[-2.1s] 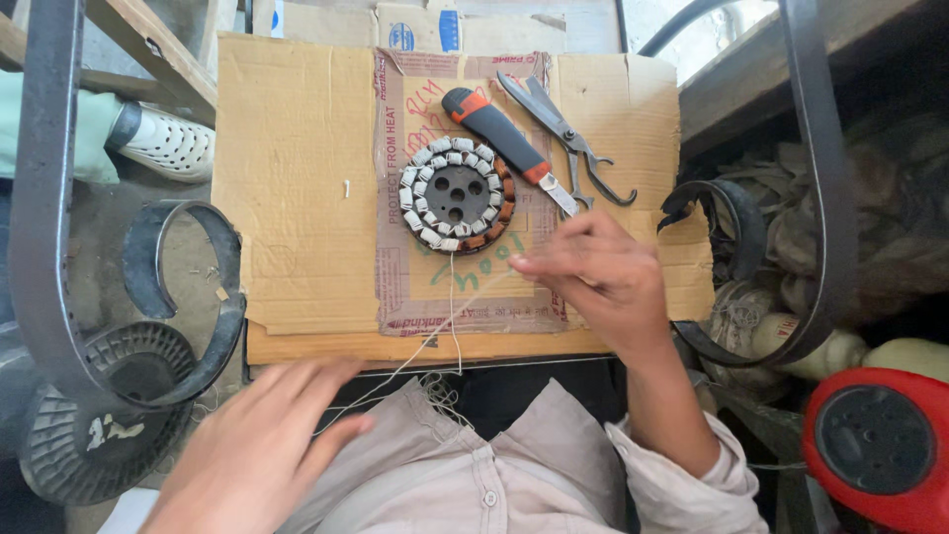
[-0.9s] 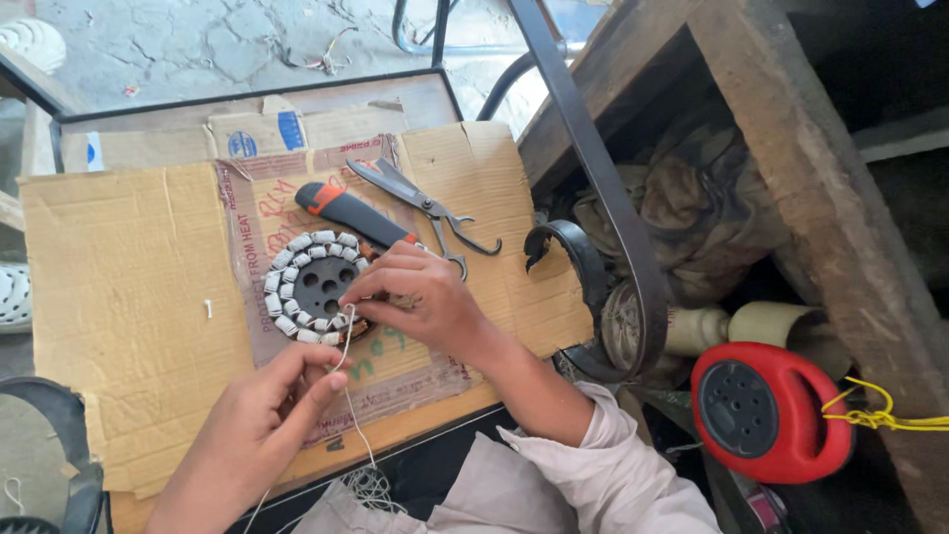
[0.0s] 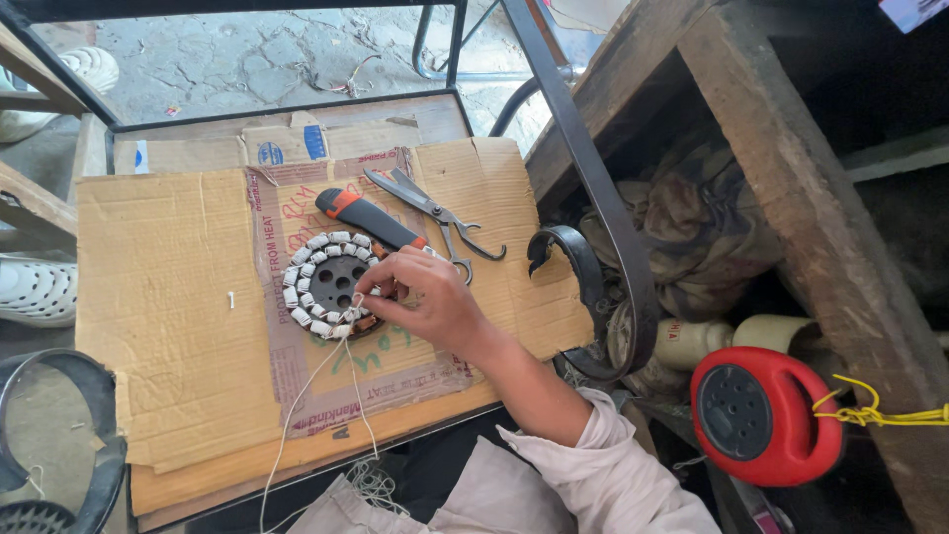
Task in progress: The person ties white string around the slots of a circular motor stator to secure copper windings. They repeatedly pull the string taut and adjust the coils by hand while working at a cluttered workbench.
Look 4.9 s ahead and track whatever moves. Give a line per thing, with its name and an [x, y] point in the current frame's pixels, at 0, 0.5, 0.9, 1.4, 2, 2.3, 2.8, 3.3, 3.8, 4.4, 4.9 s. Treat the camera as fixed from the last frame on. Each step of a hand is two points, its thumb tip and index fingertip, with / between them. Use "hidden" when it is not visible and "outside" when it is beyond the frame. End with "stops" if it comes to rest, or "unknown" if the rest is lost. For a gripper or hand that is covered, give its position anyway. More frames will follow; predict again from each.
white string: [346, 349] [342, 364] [343, 369] [343, 381] [346, 382] [347, 383] [348, 384] [347, 372] [349, 377] [354, 390] [353, 394]
left hand: [439, 492]/[456, 430] [187, 343]/[224, 330] [316, 349]/[305, 338] [356, 363]/[334, 332] [349, 332]/[348, 323] [351, 335]/[354, 317] [343, 335]/[335, 309] [340, 337]/[331, 321] [342, 342]/[344, 329] [352, 345]/[357, 328] [358, 339]/[346, 322]
right hand: [363, 302]/[364, 291] [368, 310]/[370, 301] [371, 311]/[375, 305] [375, 310]/[375, 300] [375, 332]/[375, 317] [375, 330]/[379, 318] [381, 328]/[387, 317] [397, 339]/[405, 334] [375, 311]/[377, 299] [364, 322]/[359, 310] [355, 308]/[349, 292]

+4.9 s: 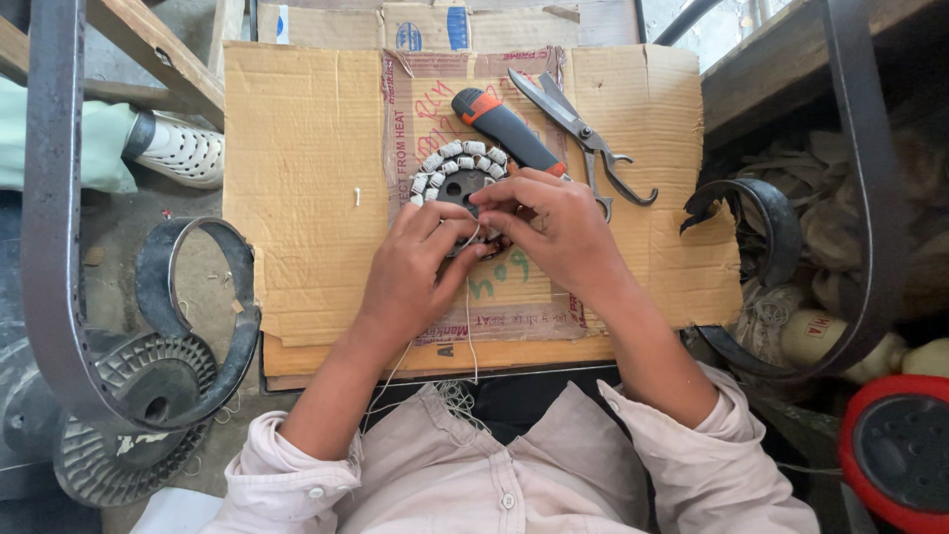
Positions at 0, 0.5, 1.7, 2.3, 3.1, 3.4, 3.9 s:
white string: [467, 304] [468, 300] [472, 310] [537, 314] [551, 348] [559, 345] [562, 347]
left hand: [481, 250]/[473, 230] [478, 233]/[466, 222] [477, 240]/[476, 231] [491, 257]/[494, 249] [501, 287]/[511, 275] stops
right hand: [485, 217]/[482, 198] [495, 231]/[496, 207] [511, 321]/[518, 311] [663, 410]/[651, 406] outside [755, 529]/[728, 513] outside/[727, 513]

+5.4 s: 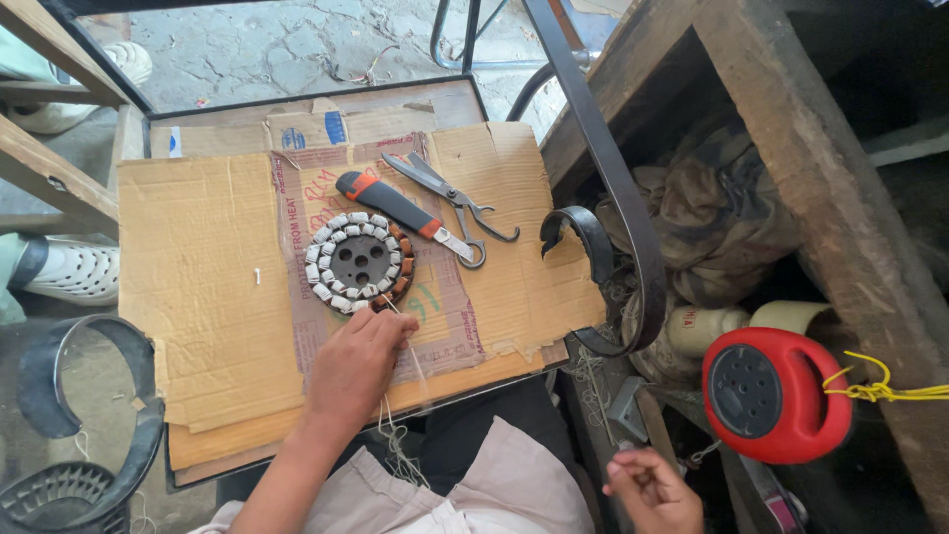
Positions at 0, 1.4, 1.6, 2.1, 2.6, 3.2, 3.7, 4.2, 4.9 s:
white string: [414, 359] [389, 377] [400, 358] [398, 338] [411, 348] [391, 370] [376, 355] [364, 354] [353, 358]
left hand: [401, 340]/[409, 325] [372, 329]/[400, 309] [354, 327]/[383, 308] [328, 389]/[353, 366] [365, 430]/[345, 375] [396, 428]/[401, 404] [337, 416]/[333, 415] [367, 413]/[368, 388] [342, 395]/[346, 380]
right hand: [615, 464]/[619, 450] [396, 382]/[391, 341] [423, 355]/[413, 332] [439, 382]/[427, 366] [449, 379]/[444, 363] [474, 424]/[452, 415] [607, 493]/[603, 485] [511, 396]/[506, 374] [401, 356]/[395, 333]

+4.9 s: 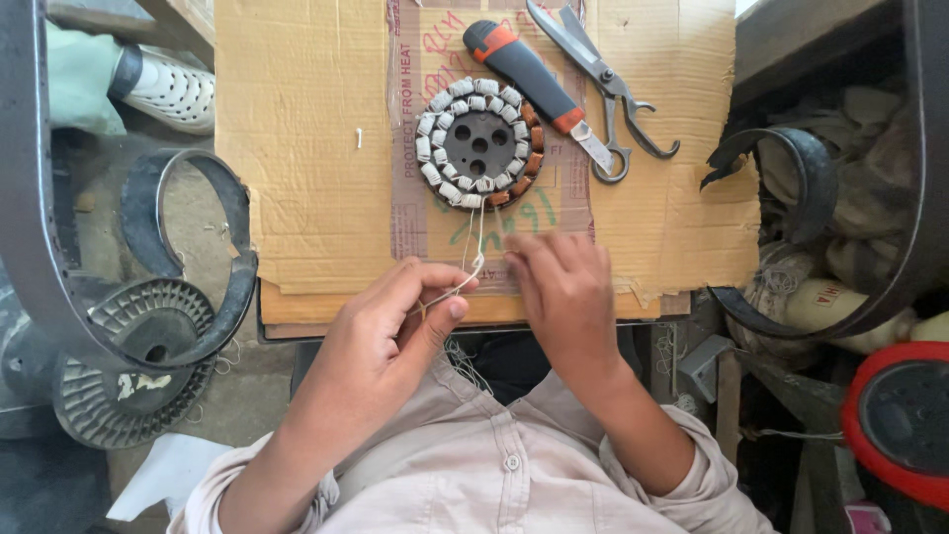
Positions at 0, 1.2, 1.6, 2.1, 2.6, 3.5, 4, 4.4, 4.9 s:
white string: [477, 264] [489, 283] [453, 284] [454, 263] [486, 279] [460, 262] [459, 265] [453, 280] [482, 262]
left hand: [462, 305]/[463, 287] [469, 257]/[464, 217] [410, 287]/[411, 231] [413, 342]/[422, 282] [468, 403]/[453, 273] [359, 409]/[398, 258] [359, 434]/[411, 281] [386, 420]/[423, 271] [455, 419]/[469, 277]
right hand: [510, 267]/[509, 240] [518, 281]/[535, 256] [492, 458]/[483, 447] [478, 229]/[488, 223] [514, 266]/[526, 245] [482, 452]/[466, 447] [472, 299]/[477, 294] [497, 252]/[516, 225] [510, 303]/[518, 293]

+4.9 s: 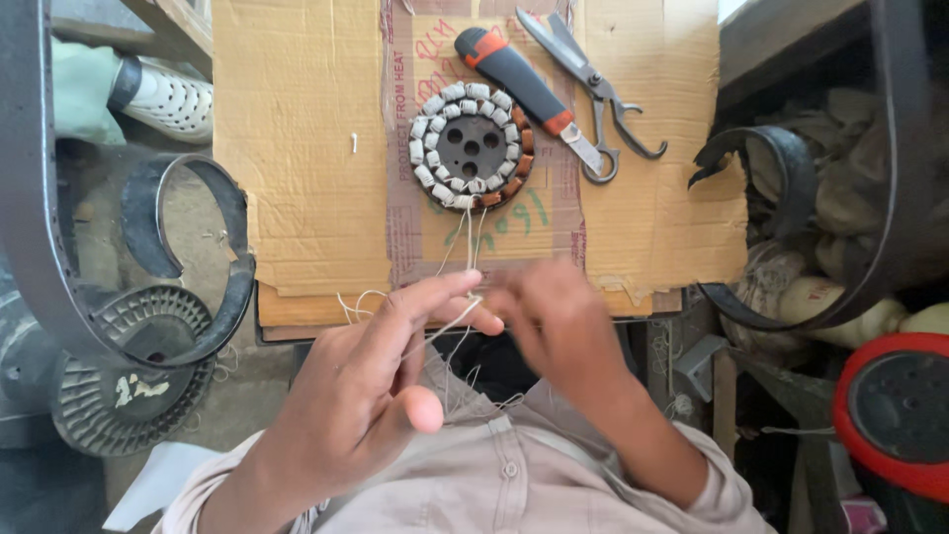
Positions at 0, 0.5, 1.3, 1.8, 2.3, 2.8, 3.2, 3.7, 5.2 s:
white string: [472, 260] [462, 257] [496, 258] [497, 267] [486, 273] [474, 284] [480, 275] [473, 291] [459, 294]
left hand: [441, 404]/[457, 272] [416, 390]/[436, 262] [456, 418]/[457, 262] [486, 434]/[478, 276] [464, 329]/[444, 304] [463, 336]/[462, 327] [488, 328]/[468, 324] [466, 407]/[455, 401] [407, 403]/[437, 381]
right hand: [501, 302]/[509, 291] [479, 382]/[480, 374] [460, 432]/[458, 420] [466, 339]/[482, 335] [501, 312]/[519, 305] [450, 442]/[460, 431] [496, 345]/[512, 337] [459, 346]/[470, 336] [487, 278]/[486, 252]

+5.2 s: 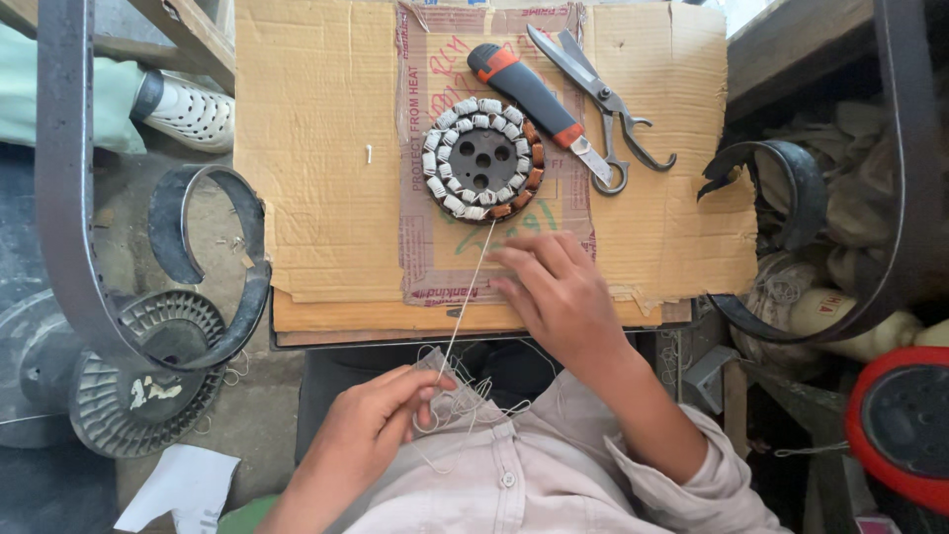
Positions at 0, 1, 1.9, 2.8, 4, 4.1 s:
white string: [467, 301] [434, 307] [579, 380] [497, 254] [508, 252] [510, 256]
left hand: [416, 409]/[445, 387] [536, 418]/[523, 390] [469, 378]/[478, 368] [640, 399]/[664, 380] [490, 202]/[486, 182] [494, 206]/[492, 190]
right hand: [495, 285]/[494, 259] [626, 420]/[633, 411] [849, 433]/[796, 445] [508, 188]/[517, 185] [521, 182]/[524, 163] [525, 183]/[528, 166]

